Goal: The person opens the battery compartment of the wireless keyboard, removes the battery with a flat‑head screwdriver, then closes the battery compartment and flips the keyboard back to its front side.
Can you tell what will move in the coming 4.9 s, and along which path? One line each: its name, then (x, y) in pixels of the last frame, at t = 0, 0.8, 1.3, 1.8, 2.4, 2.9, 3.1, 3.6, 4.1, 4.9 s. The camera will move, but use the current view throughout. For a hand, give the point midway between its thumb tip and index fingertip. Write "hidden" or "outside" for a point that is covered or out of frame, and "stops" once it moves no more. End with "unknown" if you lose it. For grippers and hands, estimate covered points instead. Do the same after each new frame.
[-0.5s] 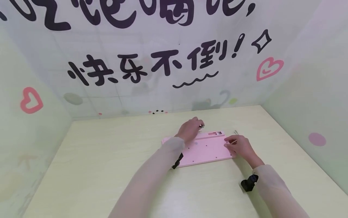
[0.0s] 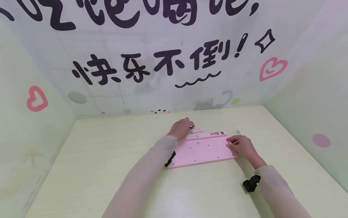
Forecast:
small black battery: (191, 128) (186, 132) (185, 133) (185, 133) stops
left hand: (194, 129) (186, 133) (186, 133) (186, 132) (180, 131) (180, 135) (179, 138) stops
right hand: (228, 144) (229, 144) (228, 143) (228, 143) (221, 129) (209, 126) (204, 127) (198, 130) stops

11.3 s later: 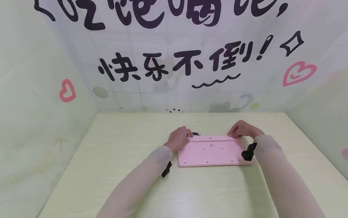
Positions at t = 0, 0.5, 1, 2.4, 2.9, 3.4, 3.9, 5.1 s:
pink wireless keyboard: (213, 150) (213, 150) (213, 150) (213, 151) (213, 151) (213, 150) (211, 148) (208, 144)
left hand: (192, 139) (192, 140) (184, 143) (183, 151) (183, 150) (183, 149) (181, 147) (176, 139)
right hand: (231, 137) (231, 136) (236, 138) (243, 151) (243, 150) (244, 150) (241, 148) (237, 147)

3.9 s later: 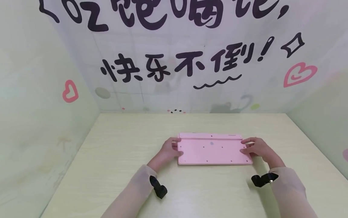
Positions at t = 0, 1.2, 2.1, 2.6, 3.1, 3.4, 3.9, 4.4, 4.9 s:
pink wireless keyboard: (213, 148) (209, 144) (205, 140) (198, 139) (192, 136) (189, 134) (185, 129) (183, 128) (184, 126)
pink battery cover: (233, 136) (230, 134) (225, 133) (219, 132) (212, 131) (208, 130) hidden hidden hidden
left hand: (182, 147) (178, 139) (179, 130) (173, 126) (170, 120) (170, 117) (166, 111) (165, 110) (168, 109)
right hand: (243, 149) (238, 147) (232, 146) (226, 146) (218, 146) (214, 146) (210, 147) (201, 148) (193, 149)

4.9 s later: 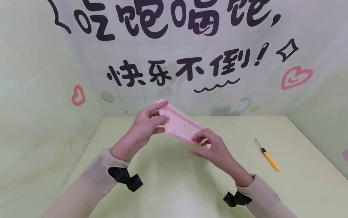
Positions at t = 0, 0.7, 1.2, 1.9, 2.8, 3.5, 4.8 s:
pink wireless keyboard: (184, 126) (188, 122) (196, 119) (204, 119) (213, 118) (220, 113) (220, 113)
left hand: (169, 110) (181, 103) (196, 98) (210, 90) (217, 97) (199, 119) (178, 131)
right hand: (193, 147) (201, 138) (208, 138) (213, 135) (220, 134) (227, 129) (239, 122)

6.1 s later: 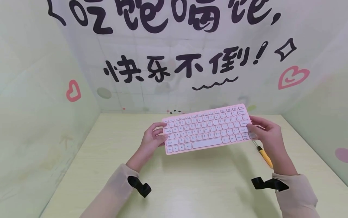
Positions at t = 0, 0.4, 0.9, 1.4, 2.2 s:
pink wireless keyboard: (207, 129) (209, 137) (212, 146) (213, 153) (212, 154)
left hand: (167, 130) (171, 132) (177, 141) (179, 148) (172, 143)
right hand: (249, 121) (246, 131) (246, 146) (247, 152) (247, 145)

